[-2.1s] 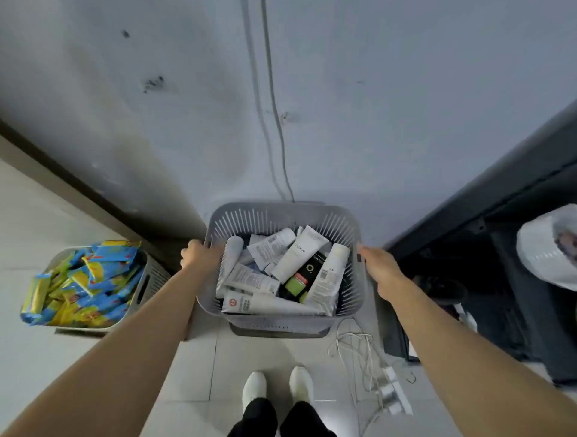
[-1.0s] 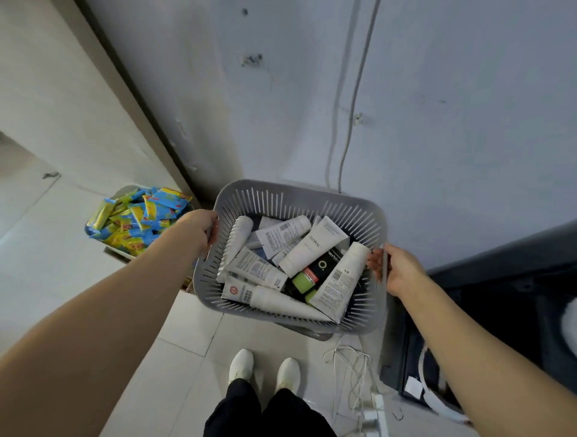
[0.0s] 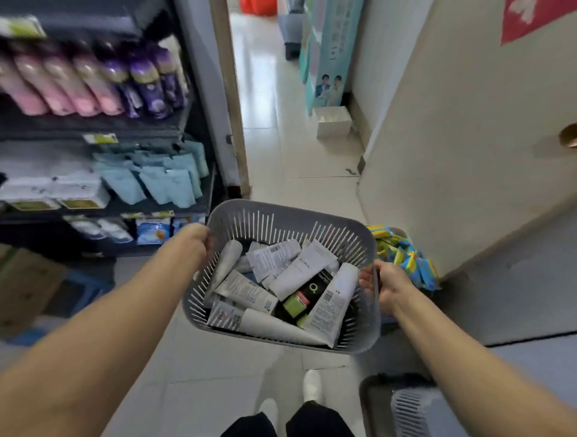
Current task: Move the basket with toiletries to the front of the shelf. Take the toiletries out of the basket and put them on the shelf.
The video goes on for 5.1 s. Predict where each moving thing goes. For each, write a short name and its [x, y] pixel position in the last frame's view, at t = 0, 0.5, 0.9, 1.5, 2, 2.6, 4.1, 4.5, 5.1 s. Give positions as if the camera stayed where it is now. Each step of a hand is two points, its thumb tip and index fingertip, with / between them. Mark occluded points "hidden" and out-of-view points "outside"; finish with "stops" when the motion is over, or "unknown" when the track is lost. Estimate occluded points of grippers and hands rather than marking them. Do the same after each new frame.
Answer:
gray plastic basket: [283, 276] [172, 259] [50, 281] outside outside outside outside stops
white Floral tube: [278, 330] [278, 330] [278, 330] [278, 330] [278, 330] [278, 330] [278, 330] outside outside
white Floral tube: [333, 304] [333, 304] [333, 304] [333, 304] [333, 304] [333, 304] [333, 304] outside outside
left hand: [208, 236]/[208, 234] [58, 284]/[53, 282] outside outside outside outside outside outside outside
right hand: [374, 261]/[366, 270] [240, 200]/[234, 206] [132, 209]/[122, 215] outside outside outside unknown

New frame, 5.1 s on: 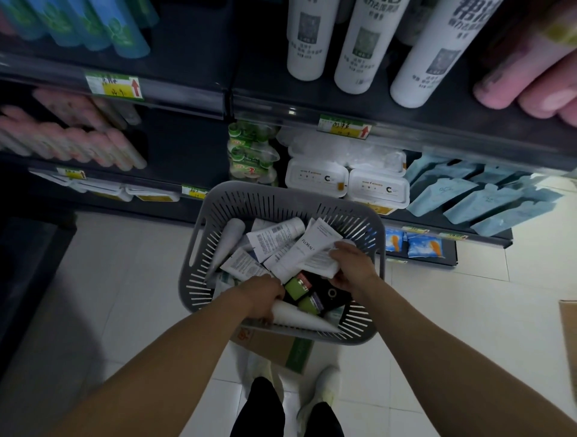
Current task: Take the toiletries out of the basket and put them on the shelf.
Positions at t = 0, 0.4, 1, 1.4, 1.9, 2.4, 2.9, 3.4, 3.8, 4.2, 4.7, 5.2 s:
white Floral tube: [298, 317] [273, 299] [430, 135] hidden hidden outside outside outside outside stops
white Floral tube: [325, 261] [323, 235] [438, 55] outside outside outside outside outside outside stops
white Floral tube: [303, 250] [303, 250] [303, 250] [303, 250] [303, 250] [303, 250] [303, 250] [303, 250] [303, 250] [303, 250] [281, 250] [288, 252]
left hand: [271, 318]/[281, 296] [253, 303]/[254, 284] [371, 187]/[385, 179] outside unknown
right hand: [330, 251]/[329, 245] [325, 247]/[333, 242] outside/[560, 8] unknown

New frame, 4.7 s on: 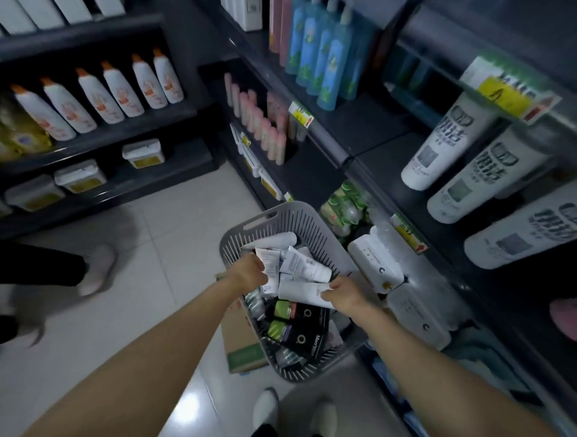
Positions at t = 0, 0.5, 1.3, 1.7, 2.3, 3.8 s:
white Floral tube: [305, 292] [310, 295] [301, 271] [315, 243] outside hidden
white Floral tube: [270, 241] [270, 241] [276, 244] [274, 248] [574, 45] hidden
left hand: [261, 278]/[263, 277] [262, 279]/[257, 275] [257, 253]/[259, 250] [267, 211]/[269, 215] outside unknown
right hand: [323, 292]/[329, 287] [325, 297]/[337, 291] [301, 267]/[305, 263] [316, 237]/[320, 228] outside unknown

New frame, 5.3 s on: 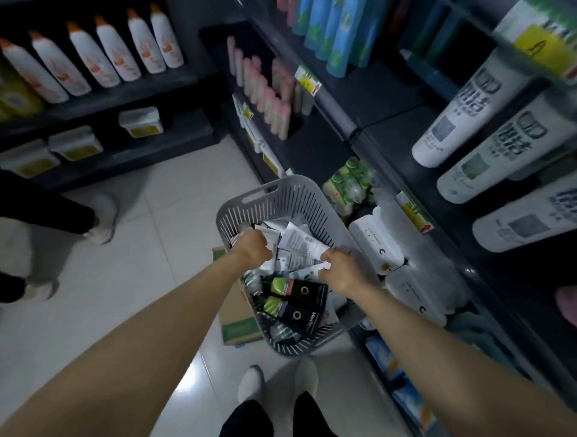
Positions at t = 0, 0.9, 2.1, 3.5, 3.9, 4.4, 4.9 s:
white tube with green leaf print: [309, 273] [305, 281] hidden outside outside hidden hidden
left hand: [265, 251]/[264, 250] [276, 257]/[269, 257] outside outside outside outside [261, 211]/[265, 208]

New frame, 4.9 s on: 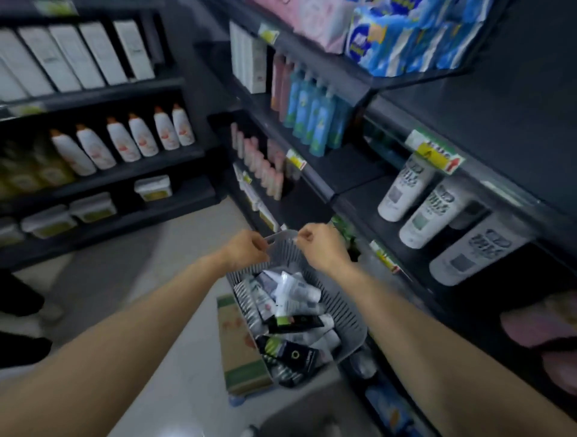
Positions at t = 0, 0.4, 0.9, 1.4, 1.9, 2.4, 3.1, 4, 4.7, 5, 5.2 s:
white tube with green leaf print: [247, 305] [247, 305] [251, 299] [255, 295] [247, 265] [235, 260] [296, 163] outside outside outside outside
white tube with green leaf print: [264, 302] [264, 302] [264, 302] [262, 303] [260, 303] [258, 306] [331, 203] outside outside outside outside
left hand: [265, 258]/[268, 255] [260, 286]/[258, 281] [257, 294]/[257, 291] [256, 286]/[250, 289] [256, 265]/[238, 258] [248, 261]/[230, 252] [322, 153]/[302, 144] outside outside outside outside
right hand: [296, 236]/[299, 245] [294, 283]/[295, 281] [283, 284]/[279, 276] [273, 298]/[269, 297] [260, 312]/[255, 299] [256, 301]/[257, 302] [343, 187]/[354, 204] outside outside outside outside

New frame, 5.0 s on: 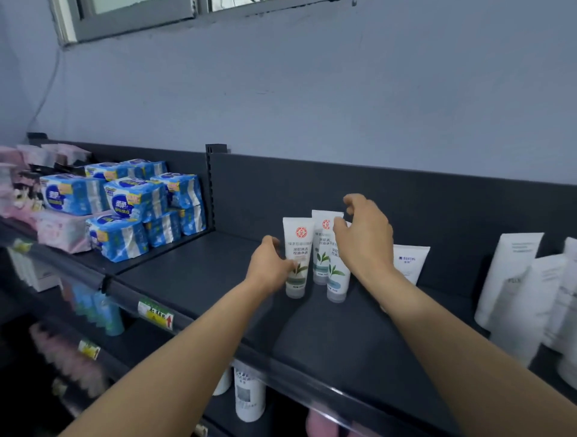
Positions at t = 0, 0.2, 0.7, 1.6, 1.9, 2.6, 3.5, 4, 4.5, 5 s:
white tube with blue logo: outside outside outside outside outside outside [214, 277] [404, 304] [406, 297] [402, 296]
white tube with green leaf print: [297, 257] [285, 273] stops
white tube with green leaf print: outside outside outside outside outside outside [147, 285] [299, 281] [310, 278] [317, 276]
left hand: [295, 260]/[280, 242] [239, 261]/[237, 251] outside outside outside outside [129, 231]/[133, 230] [296, 228]/[301, 243] [314, 237]/[326, 234] [333, 225]/[318, 241]
right hand: [343, 214]/[346, 194] [247, 220]/[245, 208] outside outside outside outside [204, 251]/[205, 260] [392, 283]/[396, 276] [395, 278]/[404, 266] [413, 250]/[435, 226]

